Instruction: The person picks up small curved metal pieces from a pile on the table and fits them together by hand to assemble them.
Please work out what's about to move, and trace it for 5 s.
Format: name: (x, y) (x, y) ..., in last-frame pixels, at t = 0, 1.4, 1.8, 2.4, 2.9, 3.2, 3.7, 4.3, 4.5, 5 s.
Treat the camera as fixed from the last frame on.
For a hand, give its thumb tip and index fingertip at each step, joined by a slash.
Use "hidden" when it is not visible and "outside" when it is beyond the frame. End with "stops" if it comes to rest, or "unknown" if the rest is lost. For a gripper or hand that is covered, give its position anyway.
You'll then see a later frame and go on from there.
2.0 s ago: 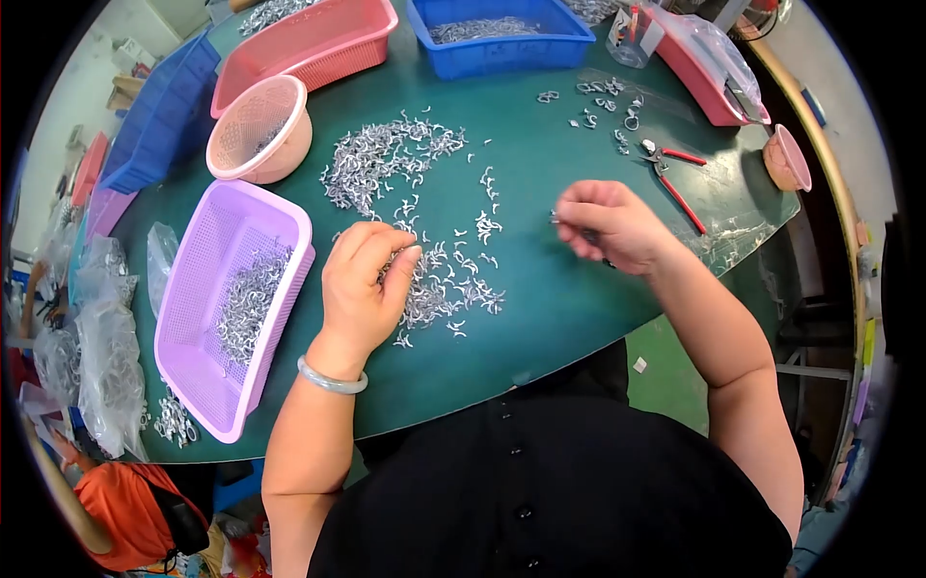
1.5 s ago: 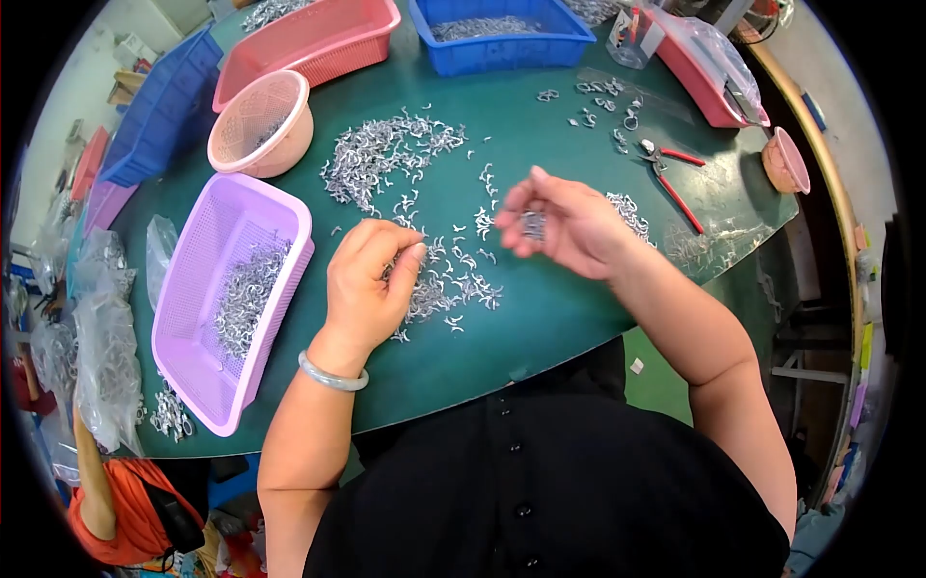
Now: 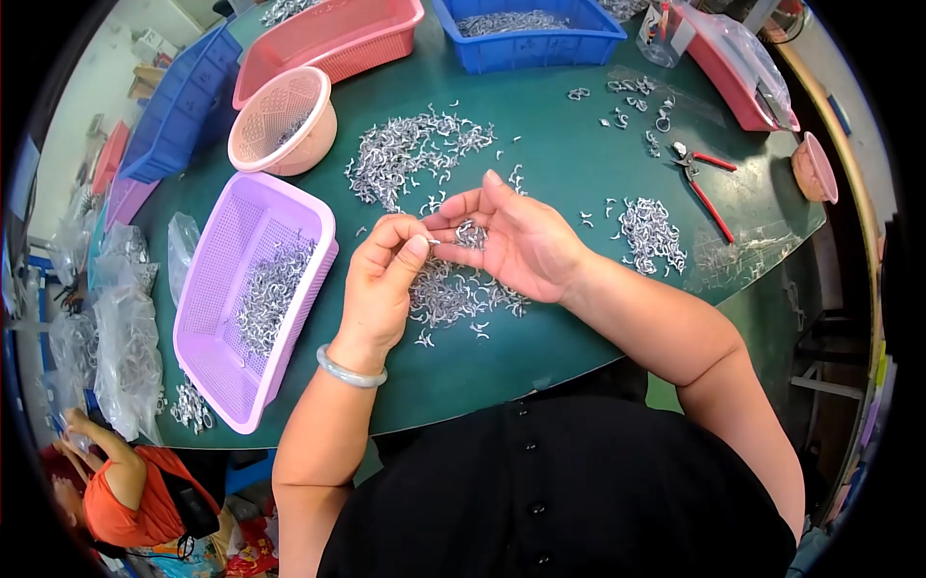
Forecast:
handful of small curved metal pieces: (470, 234) (465, 247) (463, 249) (472, 261) (474, 245) (472, 245) (466, 255) stops
left hand: (424, 238)/(431, 242) (444, 260)/(439, 254) (439, 259)/(436, 255) (426, 242)/(425, 248) (395, 231)/(399, 231) (404, 239)/(409, 227) (447, 268)/(450, 250) (411, 234)/(419, 238) (407, 234)/(414, 237) (431, 249)/(439, 229)
right hand: (495, 169)/(453, 206) (485, 182)/(449, 217) (484, 183)/(446, 219) (459, 232)/(446, 245) (470, 208)/(449, 226) (470, 204)/(448, 221) (469, 211)/(448, 227) unknown

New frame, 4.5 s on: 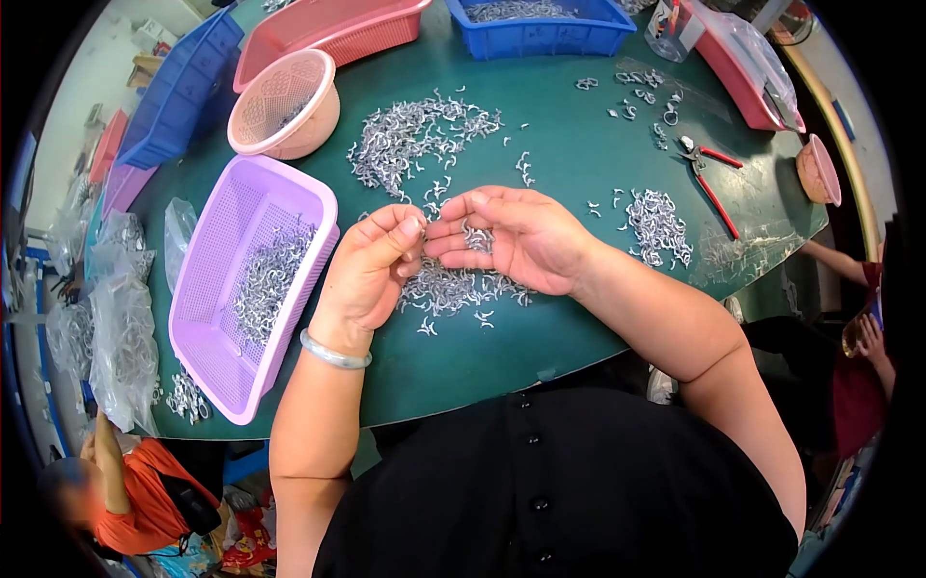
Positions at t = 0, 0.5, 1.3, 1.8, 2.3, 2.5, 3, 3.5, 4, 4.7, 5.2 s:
handful of small curved metal pieces: (477, 238) (476, 241) (476, 250) (486, 256) (482, 252) (480, 244) (479, 247) (478, 244) (480, 239) (477, 243) (475, 249)
left hand: (412, 218)/(419, 222) (437, 234)/(445, 214) (415, 221)/(424, 226) (440, 233)/(447, 229) (421, 228)/(426, 225) (401, 222)/(415, 212) (452, 256)/(459, 247) (440, 235)/(442, 241) (406, 223)/(416, 226) (451, 249)/(456, 228) (451, 243)/(449, 239)
right hand: (477, 195)/(452, 210) (473, 198)/(449, 212) (471, 204)/(444, 217) (463, 225)/(458, 237) (464, 213)/(452, 233) (472, 195)/(452, 224) (473, 195)/(449, 225) (475, 195)/(448, 219) (478, 187)/(448, 218) (476, 188)/(450, 218) (473, 196)/(445, 223)

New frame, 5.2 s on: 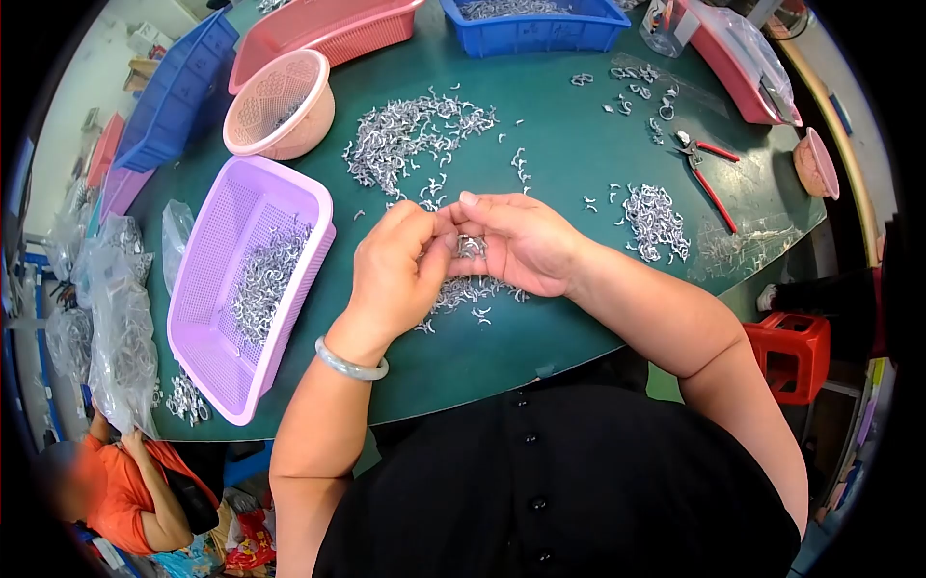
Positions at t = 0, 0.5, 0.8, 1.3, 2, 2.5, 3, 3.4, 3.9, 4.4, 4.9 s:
handful of small curved metal pieces: (470, 246) (472, 243) (471, 245) (476, 242) (480, 234) (476, 241) (479, 247) (481, 242) (484, 236) (487, 229) (485, 220)
small bunch of curved metal pieces: hidden (399, 237) hidden hidden hidden hidden hidden hidden hidden (412, 236) (416, 251)
left hand: (446, 240)/(444, 236) (399, 216)/(405, 217) (447, 252)/(451, 244) (421, 225)/(427, 228) (423, 235)/(427, 222) (460, 256)/(460, 244) (421, 222)/(431, 220) (432, 227)/(443, 220) (434, 225)/(441, 216) (405, 209)/(418, 205) (418, 217)/(432, 212)
right hand: (468, 192)/(440, 220) (468, 188)/(437, 220) (468, 192)/(442, 223) (471, 185)/(440, 218) (477, 173)/(443, 209) (472, 188)/(438, 220) (462, 202)/(443, 228) (457, 227)/(449, 234) (458, 222)/(451, 235) (475, 187)/(457, 209) (484, 171)/(457, 193)

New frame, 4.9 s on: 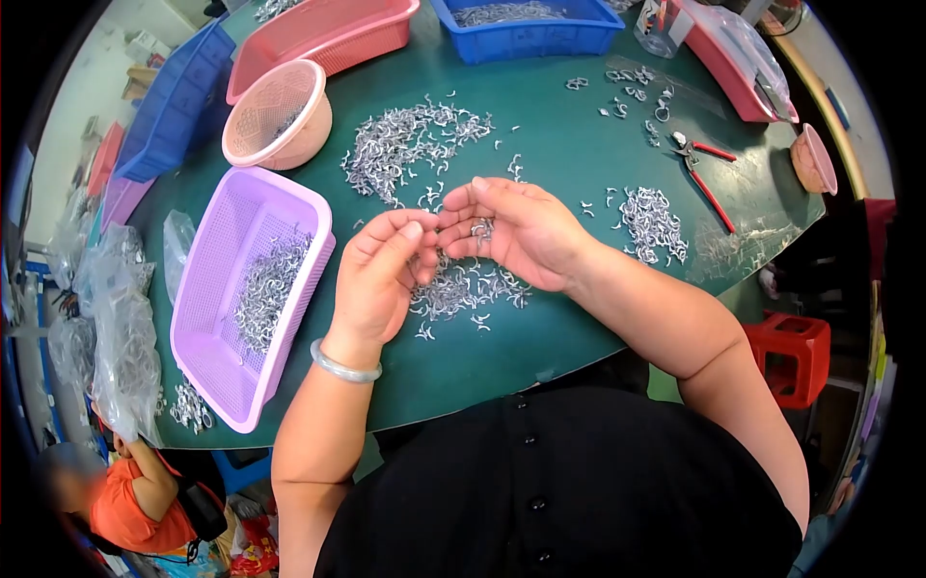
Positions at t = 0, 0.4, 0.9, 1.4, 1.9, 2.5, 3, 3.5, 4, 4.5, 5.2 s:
handful of small curved metal pieces: (482, 228) (477, 233) (480, 243) hidden hidden (472, 240) (472, 248) (481, 247) hidden hidden (481, 241)
left hand: (415, 226)/(430, 221) (465, 256)/(466, 245) (430, 234)/(431, 232) (436, 247)/(439, 227) (440, 245)/(439, 232) (449, 254)/(450, 243) (455, 257)/(461, 244) (436, 240)/(434, 241) (432, 241)/(431, 241) (429, 235)/(441, 247) (420, 235)/(427, 235)
right hand: (480, 180)/(454, 202) (480, 184)/(444, 209) (462, 206)/(451, 226) (458, 230)/(450, 236) (455, 233)/(445, 236) (473, 190)/(442, 213) (471, 193)/(438, 216) (475, 192)/(446, 222) (457, 232)/(452, 237) (461, 230)/(455, 236) (471, 206)/(452, 215)

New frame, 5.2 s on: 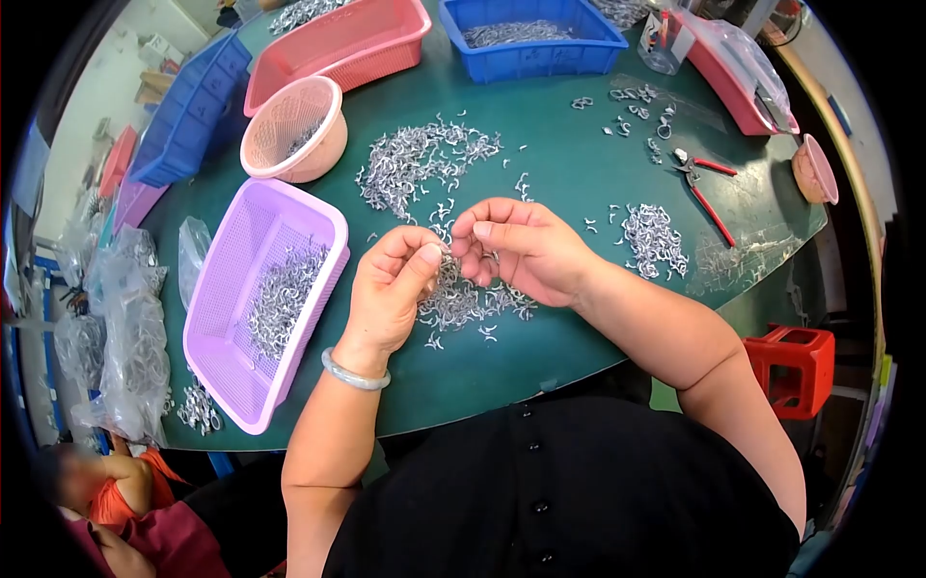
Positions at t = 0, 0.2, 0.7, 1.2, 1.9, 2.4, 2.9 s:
small bunch of curved metal pieces: hidden (420, 266) hidden hidden (415, 265) (402, 269) (330, 309)
left hand: (432, 249)/(439, 249) (416, 243)/(423, 248) (459, 265)/(462, 248) (432, 242)/(438, 243) (409, 241)/(412, 241) (402, 241)/(406, 238) (325, 278)/(331, 271)
right hand: (480, 223)/(463, 230) (487, 205)/(464, 215) (485, 207)/(458, 221) (484, 210)/(452, 223) (478, 211)/(450, 226) (470, 245)/(454, 247) (519, 284)/(502, 286)

